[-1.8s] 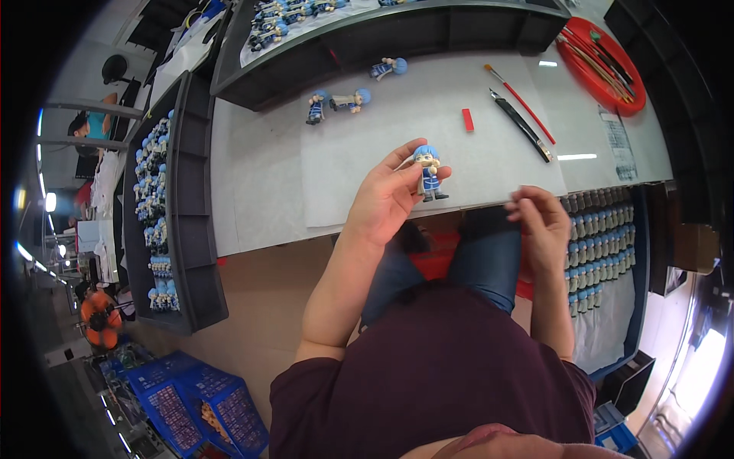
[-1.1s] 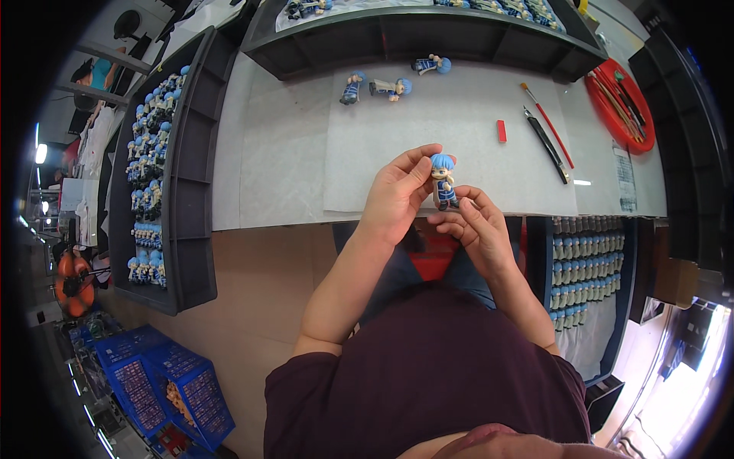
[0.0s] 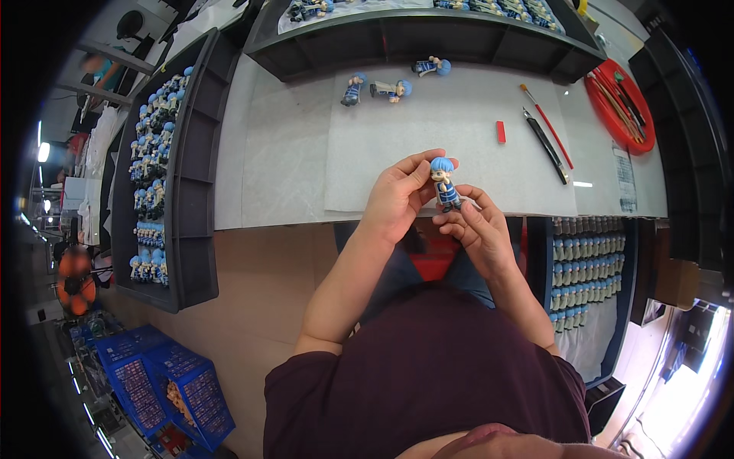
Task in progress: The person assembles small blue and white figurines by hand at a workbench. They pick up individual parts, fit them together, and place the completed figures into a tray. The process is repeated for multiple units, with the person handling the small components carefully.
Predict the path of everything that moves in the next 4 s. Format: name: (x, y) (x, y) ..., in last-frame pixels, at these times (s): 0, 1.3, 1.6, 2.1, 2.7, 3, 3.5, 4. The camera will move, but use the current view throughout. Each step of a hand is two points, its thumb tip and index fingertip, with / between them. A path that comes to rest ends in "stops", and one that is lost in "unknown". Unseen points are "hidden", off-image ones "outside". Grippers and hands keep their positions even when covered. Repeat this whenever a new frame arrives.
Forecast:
blue-haired figurine: (445, 184) (447, 188) (451, 185) (453, 184) (452, 184) (452, 192) (452, 193) (476, 210)
left hand: (424, 159)/(442, 153) (431, 163)/(440, 165) (429, 170)/(436, 159) (436, 176)/(438, 154) (437, 172)/(444, 158) (441, 169)/(443, 168) (441, 174)/(445, 170) (454, 216)/(478, 199)
right hand: (468, 199)/(455, 190) (472, 198)/(456, 194) (475, 195)/(465, 182) (458, 211)/(476, 178) (471, 204)/(479, 179) (483, 198)/(461, 208) (487, 195)/(457, 205) (499, 206)/(476, 205)

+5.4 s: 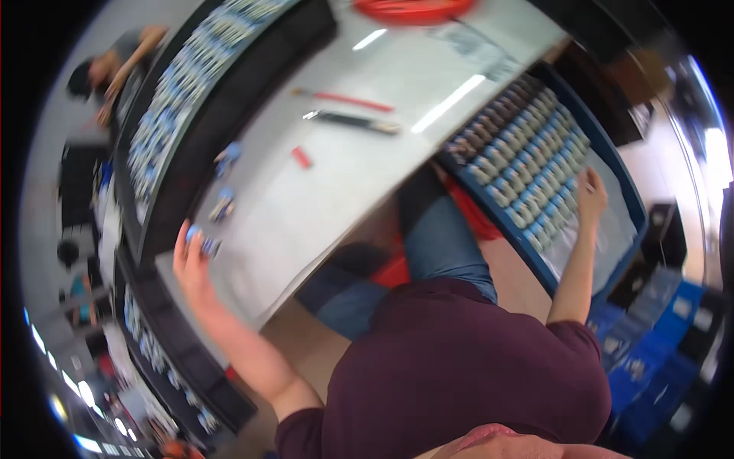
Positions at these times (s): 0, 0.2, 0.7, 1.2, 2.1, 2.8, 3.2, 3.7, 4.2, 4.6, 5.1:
blue-haired figurine: (203, 241) (232, 246) (273, 259) (277, 259) (282, 258) (284, 252) (284, 254) (522, 128) (575, 184) hidden hidden
blue-haired figurine: (222, 204) (222, 204) (222, 204) (222, 204) (222, 204) (222, 204) (222, 204) (222, 204) (222, 204) (222, 204) (273, 231)
left hand: (193, 239)/(186, 226) (218, 244)/(217, 220) (247, 256)/(256, 233) (252, 253)/(259, 232) (259, 259)/(258, 237) (263, 257)/(267, 232) (276, 260)/(266, 234) (318, 252)/(312, 219) (361, 238)/(362, 208) (247, 188)/(234, 169) (254, 228)/(254, 204)
right hand: (577, 171)/(581, 166) (517, 150)/(514, 139) (296, 254)/(292, 251) (299, 257)/(297, 251) (305, 248)/(301, 240) (311, 259)/(301, 225) (315, 257)/(301, 220) (530, 146)/(537, 134) (582, 188)/(585, 184) (595, 161)/(604, 160) (376, 201)/(365, 188)

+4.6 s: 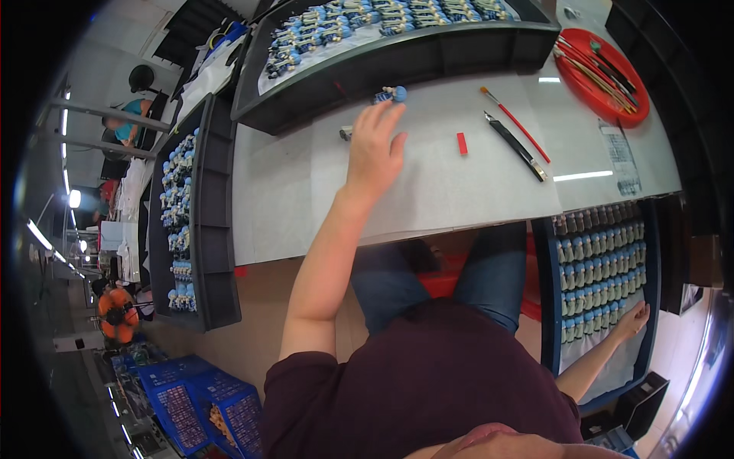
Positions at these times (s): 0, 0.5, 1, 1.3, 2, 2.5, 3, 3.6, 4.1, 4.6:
blue-haired figurine: (353, 132) (410, 182) (413, 206) (413, 209) (414, 208) (416, 212) (416, 215) (430, 212) (630, 256) (623, 304)
left hand: (402, 132)/(403, 109) (399, 167)/(408, 149) (392, 189)/(408, 176) (394, 192)/(408, 179) (392, 190)/(409, 175) (395, 196)/(412, 184) (399, 191)/(413, 188) (419, 219)/(421, 190) (482, 256)/(498, 238) (494, 250)/(510, 238)
right hand: (642, 301)/(647, 305) (504, 218)/(501, 204) (437, 220)/(430, 210) (438, 218)/(429, 210) (437, 220)/(432, 210) (432, 228)/(445, 203) (435, 228)/(445, 199) (452, 230)/(458, 198) (624, 272)/(632, 267) (623, 308)/(629, 307)

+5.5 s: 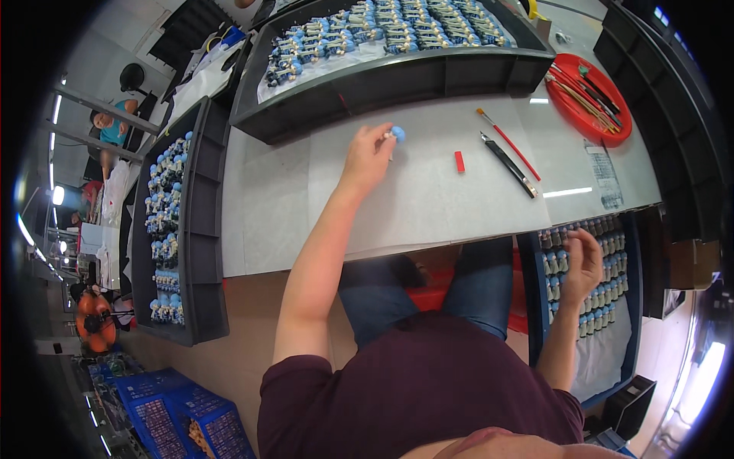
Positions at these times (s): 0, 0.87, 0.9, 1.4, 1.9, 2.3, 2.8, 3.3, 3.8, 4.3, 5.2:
blue-haired figurine: (389, 137) (384, 212) (383, 213) (382, 213) (380, 210) (386, 211) (425, 215) (633, 311) (611, 310) hidden hidden
left hand: (394, 140)/(394, 126) (375, 195)/(384, 185) (375, 196)/(384, 186) (371, 197)/(382, 186) (365, 196)/(375, 182) (371, 203)/(376, 188) (405, 225)/(410, 198) (406, 204)/(411, 193) (406, 209)/(409, 197) (405, 195)/(414, 183) (338, 60)/(344, 31)
right hand: (574, 243)/(579, 232) (406, 227)/(399, 210) (405, 227)/(398, 210) (404, 228)/(401, 206) (402, 226)/(400, 203) (401, 233)/(410, 202) (437, 229)/(438, 207) (628, 312)/(634, 312) (613, 310)/(614, 313) (625, 230)/(636, 221) (374, 38)/(354, 15)

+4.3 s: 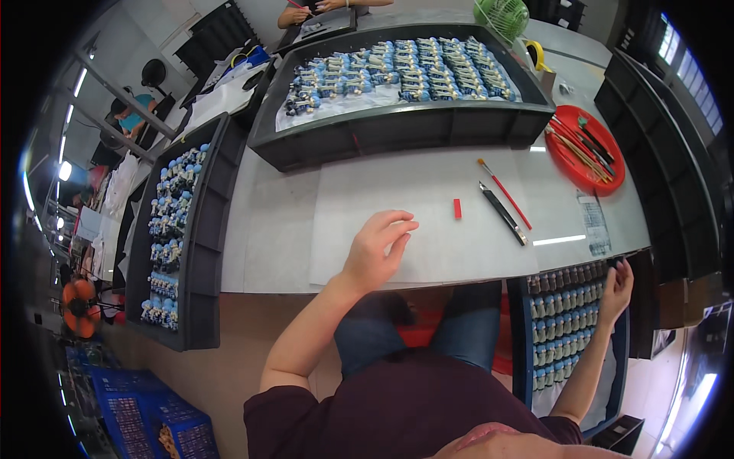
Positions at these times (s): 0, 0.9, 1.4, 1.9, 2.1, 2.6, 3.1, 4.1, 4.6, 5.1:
bunch of blue-haired figurines: hidden (364, 84) (366, 88) (357, 72) (339, 112) (373, 216) stops
bunch of blue-haired figurines: hidden hidden (396, 80) (379, 43) (413, 156) (426, 200) stops
bunch of blue-haired figurines: hidden hidden hidden hidden hidden hidden (417, 93) (420, 94) (411, 84) (320, 162)
left hand: (404, 235)/(413, 225) (353, 100)/(362, 71) (357, 101)/(366, 71) (344, 85)/(355, 63) (322, 123)/(352, 91) (361, 172)/(378, 146) (398, 117)/(396, 108) (416, 106)/(426, 82) (405, 97)/(412, 67) (313, 193)/(329, 145)
right hand: (612, 273)/(623, 263) (388, 81)/(373, 56) (392, 87)/(362, 65) (387, 63)/(358, 34) (432, 162)/(386, 147) (420, 154)/(397, 129) (459, 113)/(428, 74) (454, 109)/(427, 80) (455, 109)/(431, 87) (460, 109)/(433, 94)

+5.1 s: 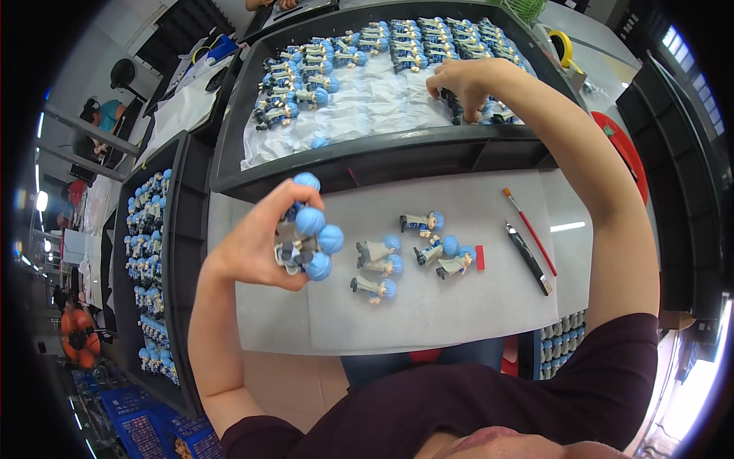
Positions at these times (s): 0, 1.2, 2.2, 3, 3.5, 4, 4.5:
bunch of blue-haired figurines: (305, 233) (356, 232) (381, 224) (381, 224) (381, 224) (381, 224) hidden
bunch of blue-haired figurines: (456, 101) (415, 224) (430, 236) stops
pair of blue-haired figurines: hidden hidden hidden (435, 69) (375, 215) (386, 224) (386, 224)
pair of blue-haired figurines: hidden hidden (485, 126) (535, 82) (467, 230) (482, 234) (482, 234)
left hand: (301, 271)/(313, 204) (375, 258)/(353, 198) (446, 92)/(452, 82) (435, 103)/(435, 78) (384, 235)/(399, 190) (493, 107)/(490, 64) (486, 114)/(483, 62)
right hand: (477, 117)/(440, 95) (425, 229)/(399, 197) (502, 136)/(493, 122) (533, 109)/(519, 74) (470, 193)/(454, 171) (521, 104)/(496, 62) (521, 105)/(483, 51)

